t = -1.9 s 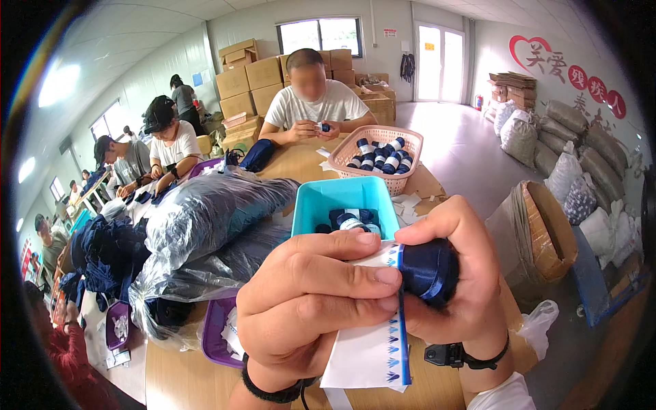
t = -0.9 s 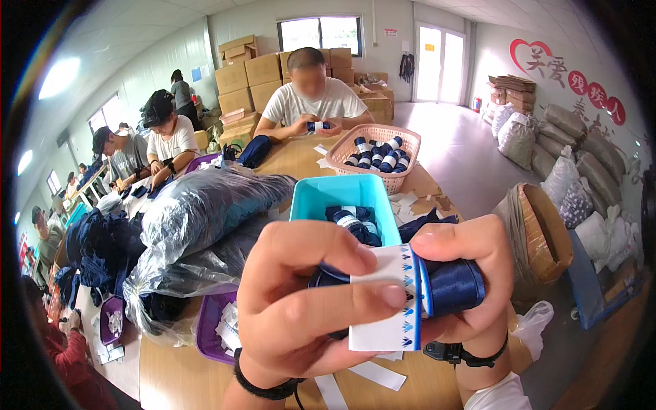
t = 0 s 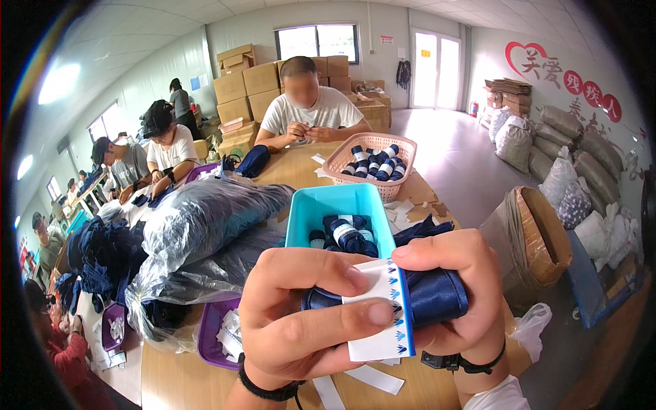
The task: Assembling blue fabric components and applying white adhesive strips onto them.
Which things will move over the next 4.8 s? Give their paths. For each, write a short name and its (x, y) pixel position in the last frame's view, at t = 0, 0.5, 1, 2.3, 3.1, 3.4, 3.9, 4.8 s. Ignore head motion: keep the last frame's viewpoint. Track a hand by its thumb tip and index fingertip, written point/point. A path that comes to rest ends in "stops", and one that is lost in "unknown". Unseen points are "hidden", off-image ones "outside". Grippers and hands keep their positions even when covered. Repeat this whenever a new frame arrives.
rolled navy fabric bundle: (413, 297) (410, 296) (412, 294) (400, 296) (389, 311) (389, 302) (384, 287) (396, 231)
white label strip with blue trim: (379, 310) (382, 305) (381, 297) (370, 302) (364, 304) (367, 293) (359, 272) (373, 230)
left hand: (399, 337)/(391, 306) (401, 344)/(401, 319) (404, 352)/(408, 333) (394, 340)/(382, 300) (348, 303)/(344, 302) (363, 294)/(357, 287) (366, 306)/(348, 275) (359, 277)/(346, 275)
right hand: (378, 372)/(395, 262) (373, 368)/(394, 260) (376, 370)/(397, 259) (364, 390)/(380, 259) (363, 343)/(348, 285) (360, 327)/(351, 274) (363, 310)/(350, 259) (377, 250)/(388, 209)

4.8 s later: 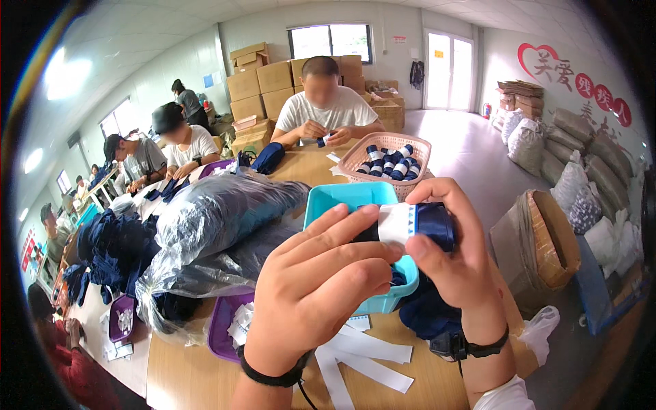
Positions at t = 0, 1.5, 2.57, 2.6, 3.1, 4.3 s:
rolled navy fabric bundle: (418, 225) (368, 241) stops
white label strip with blue trim: (397, 223) (368, 245) stops
navy fabric piece: hidden (424, 319) (424, 319) (424, 319) hidden (413, 382)
left hand: (382, 268)/(370, 266) (330, 390)/(354, 361) outside/(335, 408) outside outside (386, 362)/(393, 345)
right hand: (401, 242)/(412, 203) (412, 209)/(404, 180) (458, 321)/(465, 270) (443, 318)/(451, 277) (448, 303)/(450, 295) outside/(434, 389)

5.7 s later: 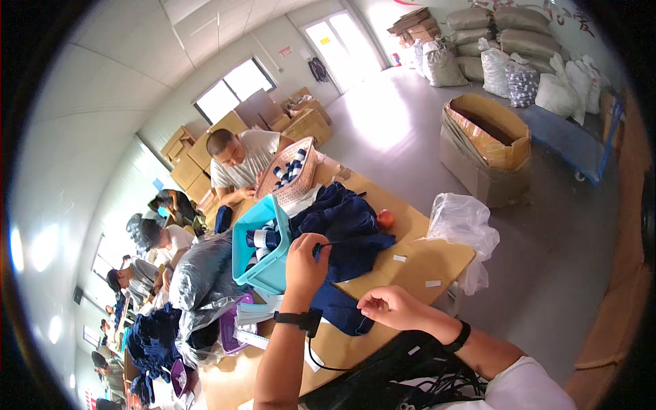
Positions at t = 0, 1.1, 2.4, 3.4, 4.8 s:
left hand: (325, 246)/(324, 241) (322, 268)/(318, 257) (303, 276)/(306, 275) (306, 276)/(308, 276) (363, 345)/(355, 339)
right hand: (362, 312)/(360, 310) (364, 307)/(357, 284) (370, 313)/(363, 302) (370, 319)/(367, 312) (367, 331)/(366, 326)

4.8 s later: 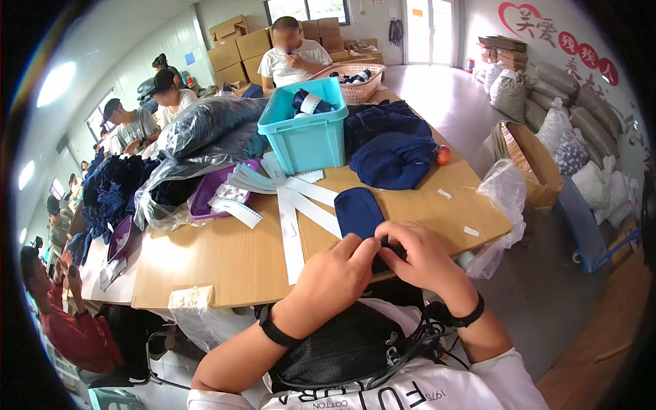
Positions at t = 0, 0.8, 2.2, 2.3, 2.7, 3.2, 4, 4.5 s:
left hand: (371, 268)/(367, 255) (368, 268)/(364, 261) (364, 241)/(358, 234) (366, 239)/(359, 232) (369, 246)/(364, 232) (364, 242)/(364, 224) (351, 230)/(352, 211) (351, 228)/(345, 220)
right hand: (382, 252)/(383, 246) (384, 257)/(391, 257) (376, 234)/(374, 222) (378, 235)/(377, 220) (387, 245)/(383, 231) (377, 220)/(376, 214) (363, 223)/(360, 209) (356, 210)/(355, 201)

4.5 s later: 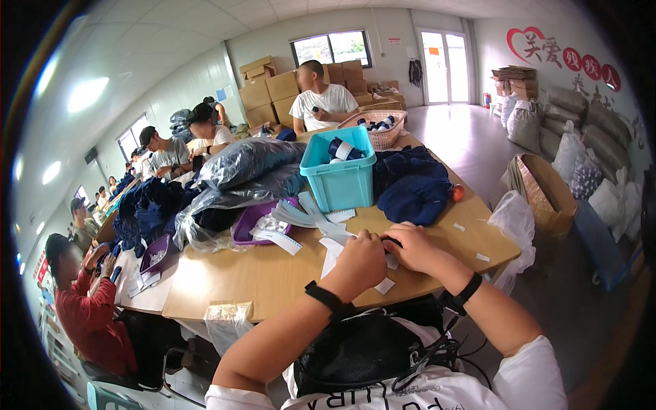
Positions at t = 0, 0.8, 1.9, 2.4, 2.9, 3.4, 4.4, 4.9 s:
navy fabric piece: (388, 244) (382, 201) (351, 176) (367, 182) (362, 179) (380, 178) (374, 169) (372, 171)
left hand: (379, 259)/(373, 253) (388, 217)/(375, 205) (366, 189)/(364, 186) (371, 194)/(371, 189) (363, 186)/(363, 174) (253, 194)/(252, 184) (213, 226)/(200, 225) (202, 220)/(196, 221)
right hand: (383, 244)/(383, 236) (381, 185)/(380, 191) (362, 179)/(358, 180) (365, 185)/(363, 177) (362, 192)/(362, 173) (370, 181)/(368, 168) (370, 179)/(369, 170) (367, 182)/(365, 173)

